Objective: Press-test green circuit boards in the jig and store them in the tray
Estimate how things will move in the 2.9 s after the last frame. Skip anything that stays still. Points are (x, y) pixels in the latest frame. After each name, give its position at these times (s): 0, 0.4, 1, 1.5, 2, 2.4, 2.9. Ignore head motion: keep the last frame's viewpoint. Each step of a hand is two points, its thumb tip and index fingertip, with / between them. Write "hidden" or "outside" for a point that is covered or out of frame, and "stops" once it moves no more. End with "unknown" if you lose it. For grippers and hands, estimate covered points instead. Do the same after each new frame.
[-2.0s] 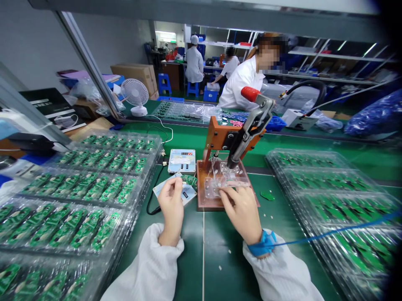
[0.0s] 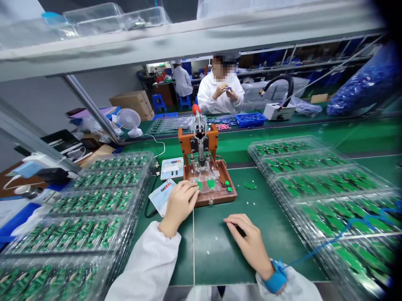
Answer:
red-handled jig lever: (195, 110) (195, 110) (194, 121) (200, 152) (202, 153) stops
left hand: (198, 191)/(200, 190) (197, 195)/(199, 189) (202, 215)/(208, 214) (201, 213)/(207, 212) (182, 187)/(183, 182) (175, 201)/(175, 174) (170, 202)/(170, 173)
right hand: (230, 223)/(225, 224) (236, 142)/(235, 132) (199, 112)/(188, 103) (207, 172)/(196, 163) (206, 171)/(199, 162) stops

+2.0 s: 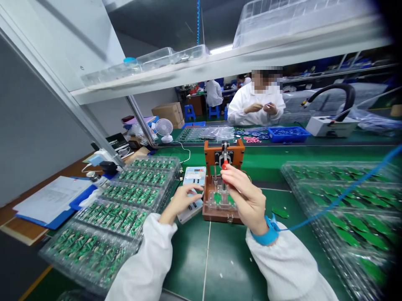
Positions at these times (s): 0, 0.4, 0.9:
left hand: (202, 196)/(203, 191) (194, 208)/(197, 182) (189, 208)/(193, 180)

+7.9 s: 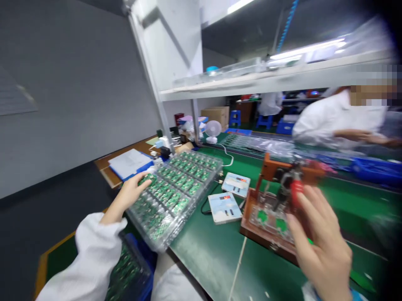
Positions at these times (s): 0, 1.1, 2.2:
bunch of green circuit boards: hidden (267, 275) (269, 263)
left hand: (154, 183)/(154, 177) (261, 278)/(265, 255) (258, 258)/(260, 260)
right hand: (300, 222)/(313, 200) (288, 288)/(280, 275) (285, 287)/(277, 279)

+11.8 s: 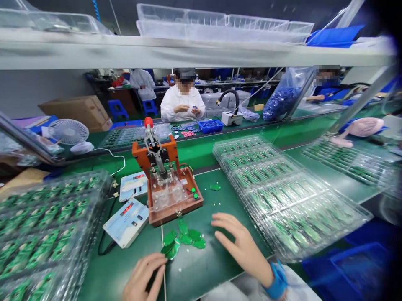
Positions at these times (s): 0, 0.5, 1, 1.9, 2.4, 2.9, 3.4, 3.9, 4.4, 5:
red-handled jig lever: (148, 123) (148, 123) (148, 123) (148, 123) (148, 123) (148, 123) (148, 123) (148, 123) (144, 118) (153, 166)
bunch of green circuit boards: (183, 238) (183, 238) (182, 241) (175, 251) stops
green oval circuit board: (170, 237) (170, 237) (169, 238) (169, 232) (157, 205) (165, 202) (165, 203) (162, 200) stops
green oval circuit board: (183, 227) (183, 227) (183, 227) (182, 224) (183, 194) (177, 197) stops
left hand: (159, 267)/(163, 258) (160, 259)/(160, 247) (162, 251)/(166, 248) (167, 238)/(172, 232) (156, 202)/(156, 196) (163, 199)/(164, 193) (163, 198)/(163, 193) (164, 225)/(167, 211) (176, 238)/(182, 229) (175, 233)/(183, 230)
right hand: (218, 233)/(212, 225) (233, 210)/(232, 198) (205, 230)/(198, 231) (185, 228)/(181, 221) (184, 191)/(182, 185) (177, 193)/(175, 188) (178, 193)/(176, 189) (185, 163)/(182, 159) (131, 101)/(135, 113) (163, 184)/(143, 180)

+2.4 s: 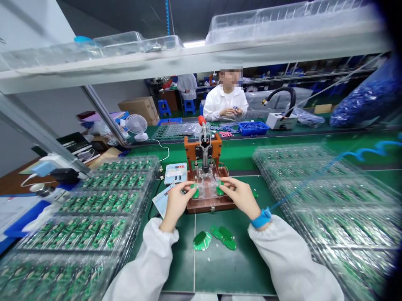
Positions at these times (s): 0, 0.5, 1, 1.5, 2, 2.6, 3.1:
red-handled jig lever: (202, 120) (202, 120) (202, 120) (202, 120) (199, 115) (205, 158) (206, 159)
left hand: (195, 190)/(195, 185) (200, 190)/(200, 184) (200, 189)/(200, 185) (200, 212)/(204, 201) (209, 228)/(215, 222) (209, 224)/(216, 223) (195, 203)/(198, 202)
right hand: (221, 187)/(219, 182) (213, 188)/(211, 183) (213, 188)/(212, 184) (228, 160)/(224, 156) (193, 100)/(192, 110) (210, 175)/(199, 167) (211, 180)/(204, 171)

